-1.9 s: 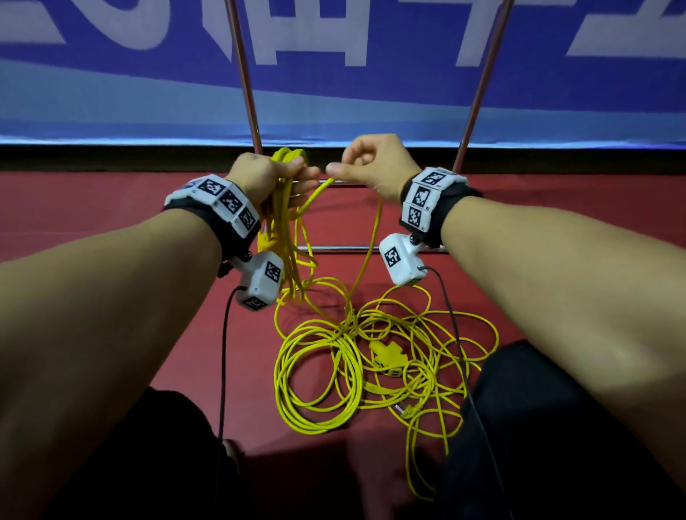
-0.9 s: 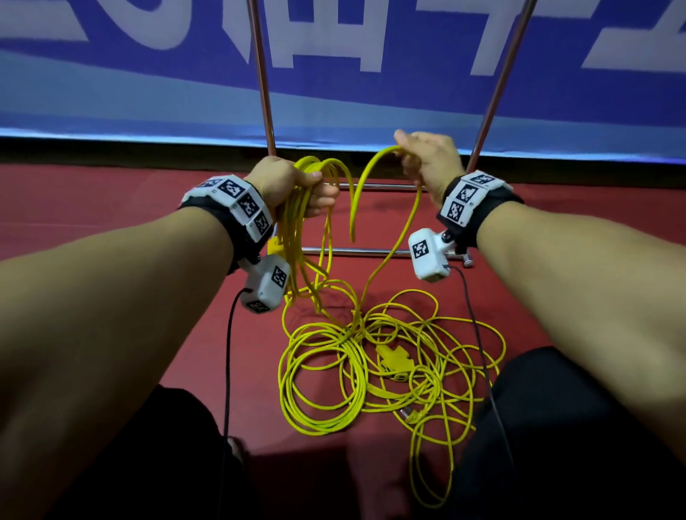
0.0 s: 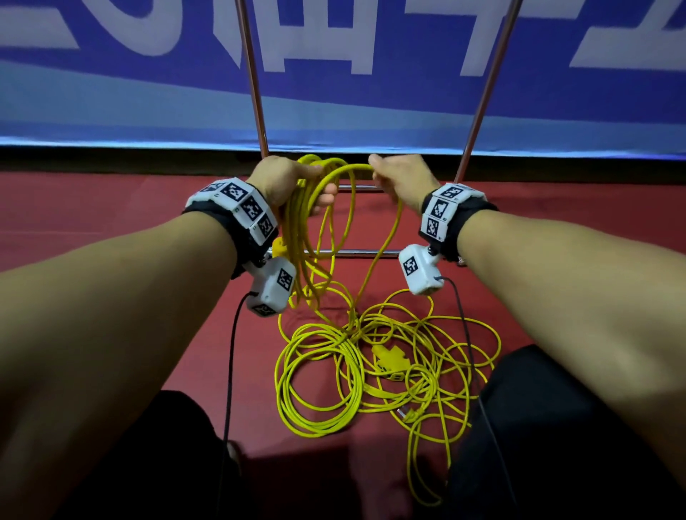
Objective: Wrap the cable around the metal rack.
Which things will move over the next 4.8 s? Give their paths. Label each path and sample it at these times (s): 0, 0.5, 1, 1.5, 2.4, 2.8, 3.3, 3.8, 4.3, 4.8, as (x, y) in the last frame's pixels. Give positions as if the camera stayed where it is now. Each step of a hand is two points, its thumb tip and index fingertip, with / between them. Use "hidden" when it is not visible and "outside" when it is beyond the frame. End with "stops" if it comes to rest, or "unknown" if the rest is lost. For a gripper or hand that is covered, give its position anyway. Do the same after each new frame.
left hand: (318, 171)/(328, 180) (316, 158)/(317, 166) (323, 178)/(331, 194) (310, 161)/(308, 164) (318, 174)/(318, 182) (322, 160)/(316, 179) (290, 137)/(286, 149) (276, 138)/(278, 151) (302, 151)/(303, 158) (317, 161)/(323, 180)
right hand: (368, 156)/(376, 181) (338, 168)/(347, 204) (326, 173)/(350, 185) (355, 182)/(356, 220) (321, 193)/(347, 205) (383, 155)/(392, 185) (386, 200)/(402, 224) (398, 153)/(410, 167) (339, 187)/(345, 194) (331, 165)/(341, 158)

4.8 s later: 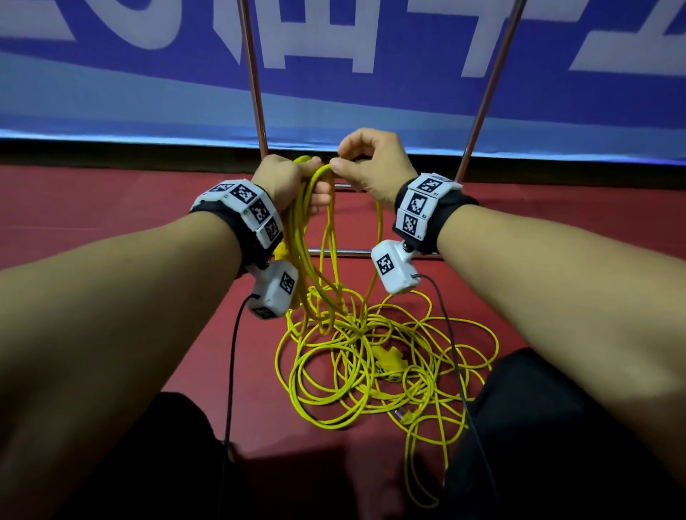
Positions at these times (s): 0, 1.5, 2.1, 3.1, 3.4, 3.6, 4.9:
left hand: (319, 159)/(325, 179) (316, 162)/(324, 168) (321, 162)/(320, 175) (306, 165)/(309, 175) (307, 172)/(321, 183) (314, 182)/(322, 192) (324, 154)/(321, 182)
right hand: (333, 164)/(343, 157) (372, 148)/(388, 176) (348, 182)/(356, 219) (362, 185)/(370, 213) (351, 156)/(365, 187) (319, 172)/(341, 192) (335, 157)/(356, 175)

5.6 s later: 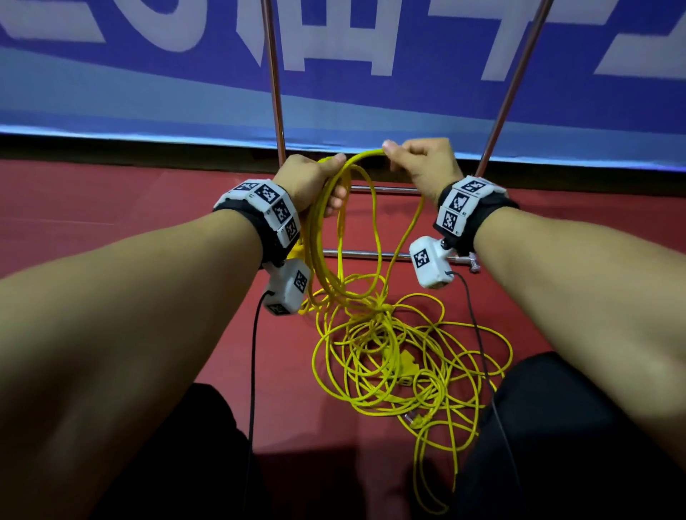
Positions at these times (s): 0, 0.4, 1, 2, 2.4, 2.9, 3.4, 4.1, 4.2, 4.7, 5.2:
yellow extension cable: (373, 311) (378, 312) (386, 315) (391, 313) (392, 312) (391, 311) (393, 313) (404, 312) (407, 313) (405, 317) (377, 329)
left hand: (343, 153)/(343, 184) (351, 144)/(343, 165) (312, 151)/(312, 158) (315, 144)/(301, 161) (287, 141)/(296, 153) (334, 149)/(326, 174) (348, 150)/(351, 169) (340, 153)/(342, 166) (353, 155)/(350, 170) (381, 140)/(384, 171) (354, 198)/(352, 227)
right hand: (385, 142)/(395, 171) (359, 166)/(380, 182) (413, 129)/(398, 152) (412, 149)/(419, 164) (384, 182)/(392, 190) (344, 175)/(349, 185) (349, 156)/(373, 173) (402, 150)/(399, 191) (403, 148)/(398, 189) (373, 140)/(394, 151) (378, 214)/(375, 249)

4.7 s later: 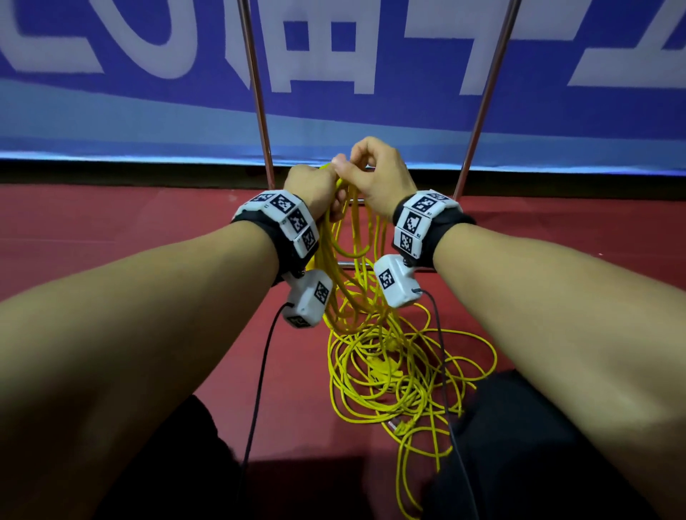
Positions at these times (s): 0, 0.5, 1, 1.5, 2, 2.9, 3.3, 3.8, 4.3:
yellow extension cable: (370, 322) (347, 335) (339, 389) (343, 381) (344, 392) (342, 380) (348, 367) (339, 371) (342, 355)
left hand: (341, 158)/(345, 186) (322, 211)/(320, 238) (324, 326)/(321, 353) (332, 324)/(329, 343) (323, 328)/(318, 351) (316, 311)/(310, 331) (302, 304)/(300, 321) (309, 302)/(308, 321) (276, 276)/(278, 292)
right hand: (332, 158)/(353, 167) (344, 225)/(344, 258) (316, 346)/(333, 355) (355, 319)/(374, 340) (341, 328)/(352, 350) (325, 315)/(346, 333) (359, 294)/(378, 311) (310, 307)/(334, 308) (359, 289)/(386, 310)

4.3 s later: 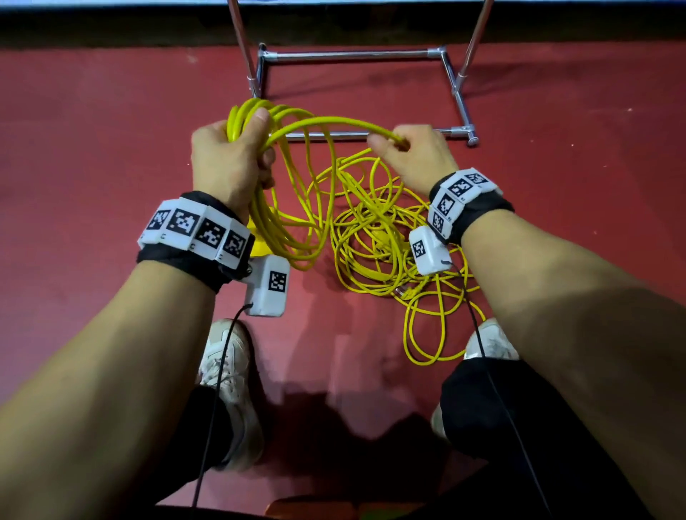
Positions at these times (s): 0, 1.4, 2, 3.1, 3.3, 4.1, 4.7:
yellow extension cable: (354, 214) (325, 198) (332, 205) (339, 217) (323, 215) (340, 215) (339, 228)
left hand: (264, 112)/(270, 136) (237, 87)/(233, 111) (247, 91)/(244, 115) (281, 128)/(278, 136) (279, 128)/(283, 139) (273, 132)/(283, 141) (304, 158)/(305, 171)
right hand: (369, 136)/(402, 162) (397, 168)/(390, 184) (355, 189)/(356, 187) (297, 151)/(314, 168) (288, 137)/(285, 145) (355, 134)/(359, 163) (305, 159)/(320, 165)

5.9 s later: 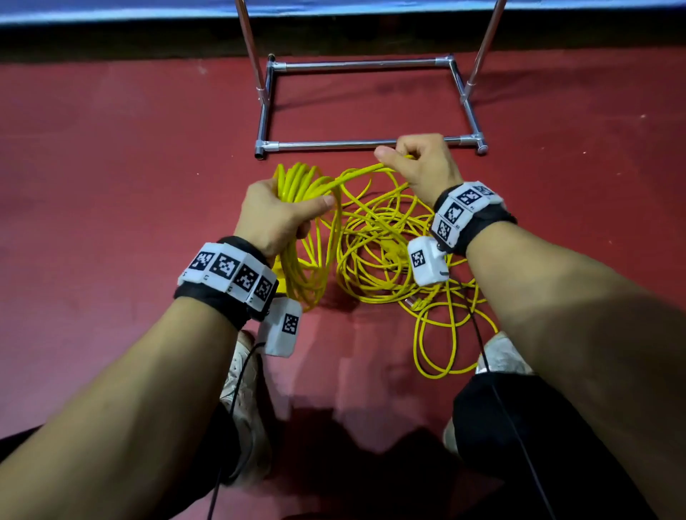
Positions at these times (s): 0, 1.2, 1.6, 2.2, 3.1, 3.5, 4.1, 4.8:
yellow extension cable: (348, 241) (353, 250) (350, 240) (348, 250) (344, 232) (346, 231) (338, 242) (340, 255)
left hand: (332, 195)/(309, 203) (332, 199)/(325, 219) (315, 180)/(309, 196) (315, 186)/(310, 203) (258, 149)/(260, 167) (231, 145)/(244, 158) (283, 178)/(283, 193) (288, 168)/(294, 211)
right hand: (376, 147)/(409, 170) (324, 188)/(361, 191) (369, 173)/(377, 203) (333, 196)/(356, 203) (395, 102)/(400, 136) (347, 168)/(369, 163) (311, 196)/(300, 193) (294, 202)/(323, 185)

